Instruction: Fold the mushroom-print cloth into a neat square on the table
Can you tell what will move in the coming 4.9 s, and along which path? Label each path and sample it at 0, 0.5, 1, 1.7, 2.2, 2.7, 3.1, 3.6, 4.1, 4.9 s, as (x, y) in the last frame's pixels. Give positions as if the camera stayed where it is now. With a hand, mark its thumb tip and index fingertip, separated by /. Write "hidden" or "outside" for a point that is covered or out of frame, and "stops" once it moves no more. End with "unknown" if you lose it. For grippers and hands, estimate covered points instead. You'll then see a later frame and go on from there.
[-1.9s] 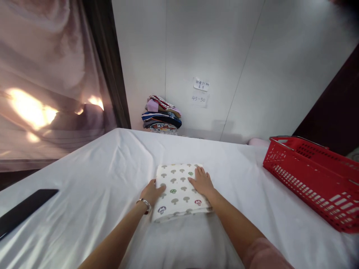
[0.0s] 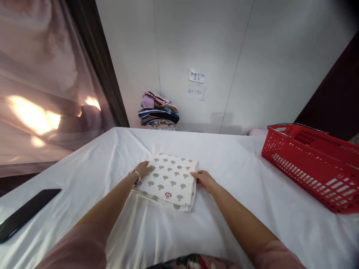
white mushroom-print cloth: (169, 179) (167, 180) (165, 178) (166, 179) (179, 182) (180, 185) (197, 183) (198, 184) (196, 186) (195, 186)
left hand: (154, 167)/(152, 166) (154, 168)/(151, 163) (193, 201)/(188, 178) (189, 208)/(189, 186) (186, 226)/(192, 202) (158, 186)/(158, 190) (170, 173)/(165, 172) (179, 177)/(178, 182) (182, 190)/(180, 192) (182, 197)/(178, 195)
right hand: (191, 174)/(193, 174) (191, 171)/(190, 174) (192, 164)/(187, 170) (189, 164)/(190, 161) (204, 174)/(202, 173) (194, 170)/(196, 172) (215, 180)/(219, 185) (211, 178)/(213, 179) (177, 179)/(175, 168) (202, 165)/(203, 160)

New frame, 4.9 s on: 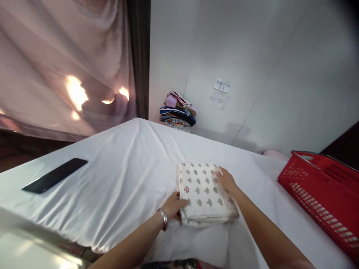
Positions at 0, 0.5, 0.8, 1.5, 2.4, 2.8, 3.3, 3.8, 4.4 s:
white mushroom-print cloth: (204, 191) (204, 189) (197, 183) (199, 182) (200, 181) (200, 181) (199, 182) (199, 183) (197, 185)
left hand: (191, 199)/(186, 196) (189, 187)/(185, 187) (180, 182)/(176, 185) (185, 203)/(186, 199) (192, 201)/(191, 204) (192, 203)/(193, 202) (191, 206)/(192, 206) (188, 197)/(191, 199) (180, 182)/(179, 182)
right hand: (213, 173)/(215, 168) (217, 175)/(218, 178) (214, 175)/(216, 175) (215, 208)/(209, 203) (214, 207)/(210, 207) (214, 206)/(209, 206) (214, 209)/(207, 209) (206, 186)/(202, 183) (201, 181)/(203, 173)

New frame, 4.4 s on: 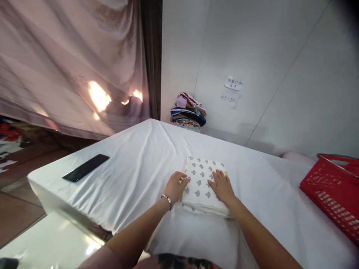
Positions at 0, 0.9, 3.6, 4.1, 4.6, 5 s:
white mushroom-print cloth: (206, 185) (207, 184) (204, 173) (199, 171) (204, 177) (205, 179)
left hand: (189, 181)/(188, 180) (190, 174)/(185, 176) unknown
right hand: (210, 181)/(213, 173) (221, 181)/(224, 174) (222, 174)/(223, 170) (218, 170)/(222, 165) (225, 186)/(231, 180) (231, 192)/(233, 184)

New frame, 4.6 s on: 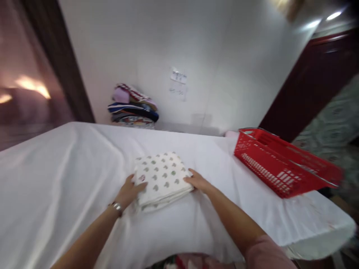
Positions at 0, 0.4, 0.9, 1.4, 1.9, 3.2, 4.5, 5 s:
right hand: (183, 178)/(189, 169) (188, 182)/(190, 173) (190, 194)/(184, 191) (181, 193)/(176, 195) (183, 195)/(178, 196) (165, 192)/(163, 182) (173, 173)/(175, 165) (173, 173)/(174, 165)

